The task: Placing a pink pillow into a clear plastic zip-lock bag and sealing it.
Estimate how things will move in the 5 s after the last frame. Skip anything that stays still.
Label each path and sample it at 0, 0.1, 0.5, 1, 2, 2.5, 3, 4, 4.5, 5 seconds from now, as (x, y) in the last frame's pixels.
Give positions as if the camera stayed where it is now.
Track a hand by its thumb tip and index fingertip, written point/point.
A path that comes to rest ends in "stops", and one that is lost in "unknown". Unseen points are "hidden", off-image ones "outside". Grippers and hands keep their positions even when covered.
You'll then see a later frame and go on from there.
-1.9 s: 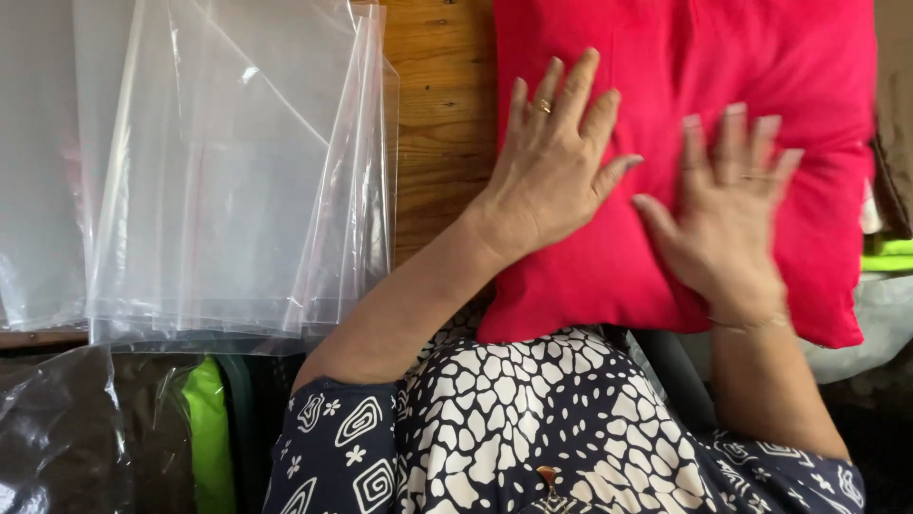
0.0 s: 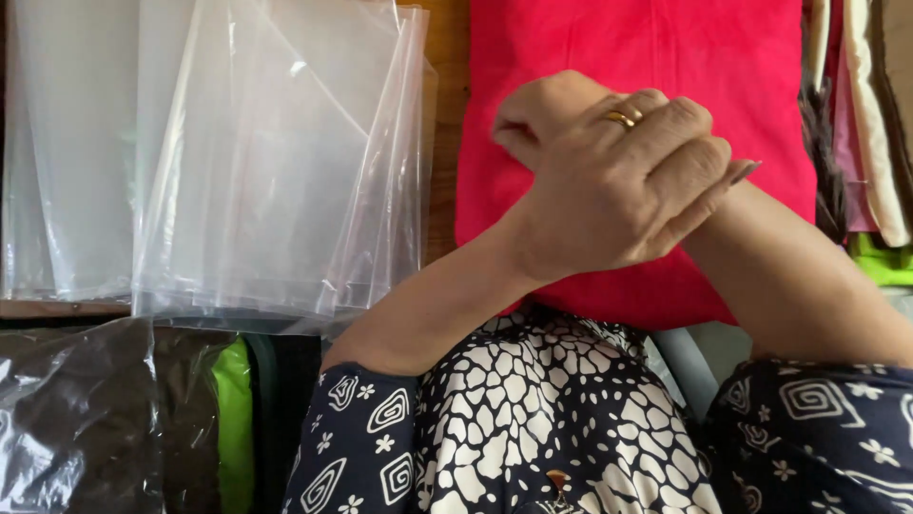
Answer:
clear plastic zip-lock bag: (285, 157) (285, 157) (285, 157) (298, 156) (318, 139) (355, 130) (400, 108) (402, 103) (379, 109) (394, 136)
left hand: (739, 170)/(709, 152) (730, 176)/(691, 172) (627, 165)/(606, 172) (501, 145)/(485, 116) (371, 133)/(373, 133) (454, 123)/(457, 112) (464, 136)/(449, 143) (238, 14)/outside (219, 65)/(131, 82) (466, 109)/(451, 86)
right hand: (550, 106)/(554, 137) (442, 178)/(434, 150) (398, 216)/(368, 159) (410, 111)/(395, 74) (429, 115)/(431, 116) (474, 70)/(483, 97) (521, 25)/(519, 56) (542, 32)/(497, 13) (514, 48)/(495, 36) (518, 71)/(464, 32)

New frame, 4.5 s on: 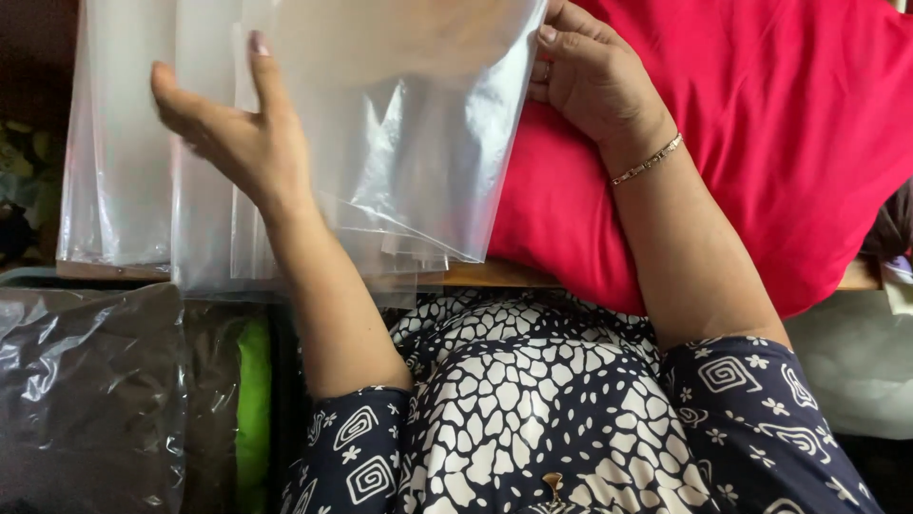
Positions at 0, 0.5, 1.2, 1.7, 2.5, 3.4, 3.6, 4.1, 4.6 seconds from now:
clear plastic zip-lock bag: (407, 100) (420, 127) (376, 116) (420, 116) (616, 51) (562, 84) (579, 86) (599, 61) (571, 46)
left hand: (253, 50)/(175, 66) (490, 100)/(477, 77) (295, 49)/(304, 61) (360, 64)/(354, 34) (257, 52)/outside (654, 80)/outside (681, 118)/outside outside (578, 35)/(541, 40)
right hand: (542, 38)/(523, 25) (543, 60)/(492, 22) (502, 84)/(486, 53) (512, 57)/(508, 57) outside unknown

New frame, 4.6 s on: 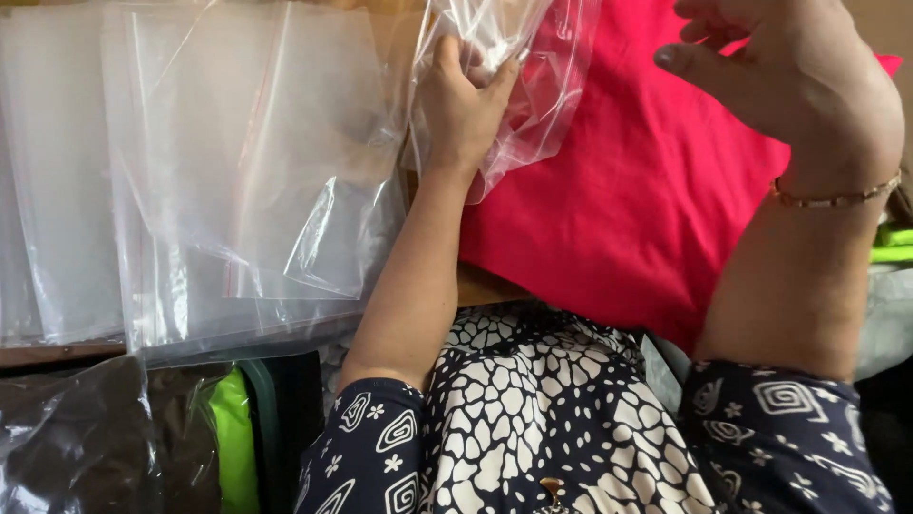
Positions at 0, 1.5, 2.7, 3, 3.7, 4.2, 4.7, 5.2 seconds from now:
pink pillow: (671, 157) (772, 139) (696, 171) (706, 167) (722, 174) (695, 174) (655, 174) (628, 166)
clear plastic zip-lock bag: (506, 71) (491, 85) (526, 76) (558, 61) (575, 110) (543, 115) (544, 115) (556, 114)
left hand: (511, 60)/(477, 67) (508, 50)/(472, 53) (532, 154)/(553, 146) (504, 106)/(510, 102) (667, 213)/(604, 190) (629, 144)/(625, 76) (623, 125)/(611, 58) (666, 137)/(664, 58)
right hand: (668, 55)/(685, 11) (822, 160)/(834, 128) (600, 151)/(616, 79) (651, 131)/(652, 68) (691, 87)/(763, 23) (620, 212)/(646, 77) (676, 218)/(757, 133) (677, 212)/(657, 189)

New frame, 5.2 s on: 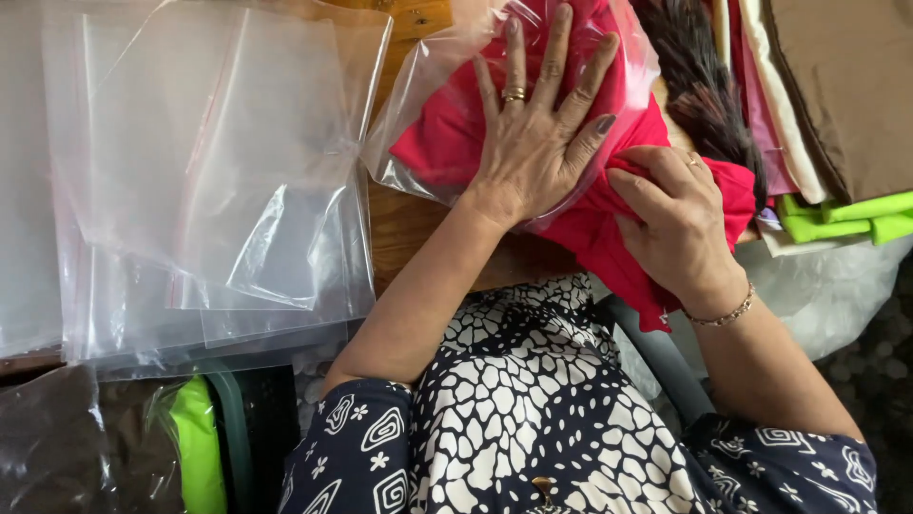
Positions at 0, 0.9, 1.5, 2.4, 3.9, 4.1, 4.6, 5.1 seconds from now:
pink pillow: (585, 150) (745, 130) (657, 74) (667, 62) (599, 92) (616, 83) (523, 84) (520, 86)
clear plastic zip-lock bag: (514, 100) (724, 72) (664, 25) (661, 40) (600, 71) (616, 76) (523, 84) (528, 83)
left hand: (620, 121)/(614, 43) (519, 86)/(479, 28) (563, 128)/(537, 109) (583, 181)/(596, 162) (486, 170)/(492, 93) (479, 138)/(526, 87) (522, 250)/(478, 196) (630, 191)/(625, 103)
right hand: (633, 193)/(612, 170) (828, 114)/(820, 72) (703, 70)/(735, 82) (733, 54)/(742, 56) (685, 173)/(716, 151) (742, 138)/(763, 136) (657, 148)/(672, 139) (625, 208)/(636, 204)

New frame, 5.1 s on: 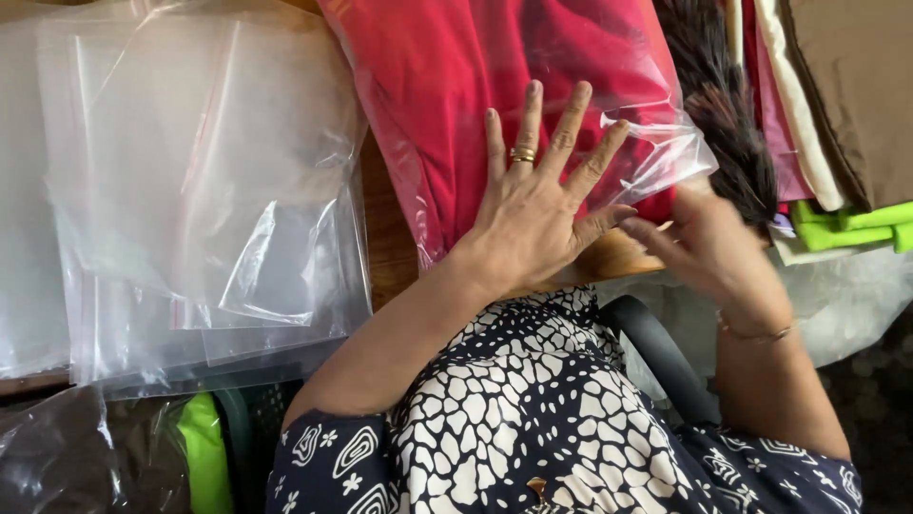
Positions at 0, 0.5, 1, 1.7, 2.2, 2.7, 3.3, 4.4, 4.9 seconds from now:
pink pillow: (514, 100) (497, 83) (506, 106) (514, 121) (497, 123) (488, 144) (488, 157) (514, 153) (545, 143)
clear plastic zip-lock bag: (521, 100) (504, 91) (534, 113) (564, 134) (546, 134) (538, 149) (538, 170) (562, 165) (566, 149)
left hand: (629, 211)/(624, 117) (646, 237)/(653, 138) (717, 217)/(727, 152) (674, 185)/(666, 85) (642, 144)/(643, 64) (642, 115)/(618, 28) (668, 158)/(668, 73) (580, 45)/outside (447, 41)/(402, 6)
right hand: (626, 223)/(638, 217) (614, 139)/(623, 94) (664, 168)/(669, 104) (663, 171)/(666, 114) (655, 151)/(639, 118) (618, 165)/(637, 124) (614, 198)/(599, 152) (878, 121)/(799, 141) (755, 111)/(773, 82)

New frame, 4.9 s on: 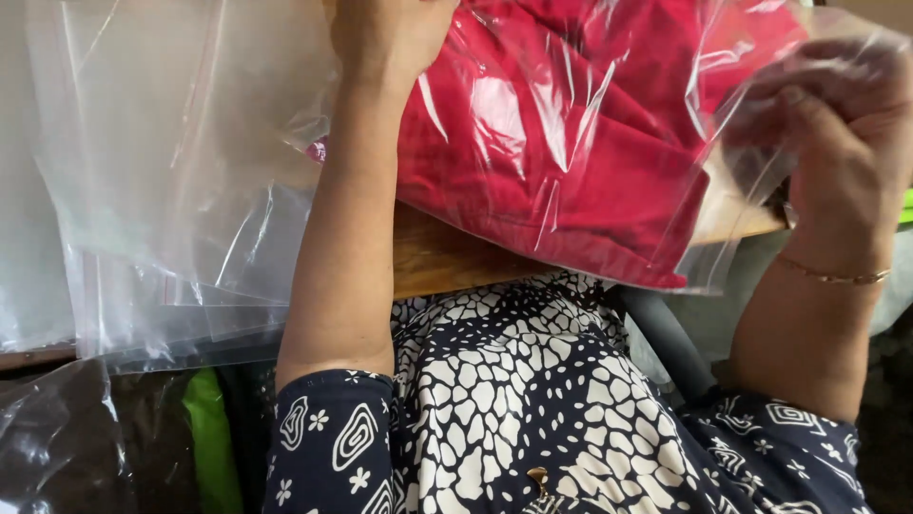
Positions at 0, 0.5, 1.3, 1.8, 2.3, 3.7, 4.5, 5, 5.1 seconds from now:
pink pillow: (556, 121) (513, 95) (479, 85) (491, 89) (496, 89) (537, 122) (530, 121) stops
clear plastic zip-lock bag: (578, 128) (542, 95) (500, 84) (534, 87) (532, 88) (574, 123) (552, 117) stops
left hand: (456, 12)/outside (395, 71)/outside (584, 121)/(540, 10) (560, 123)/(524, 26) (554, 112)/(514, 26) unknown
right hand: (779, 90)/(801, 58) outside/(699, 10) (652, 70)/(551, 75) (717, 87)/(710, 101) (695, 179)/(701, 155) (585, 50)/outside (547, 32)/outside (543, 39)/outside (544, 45)/outside

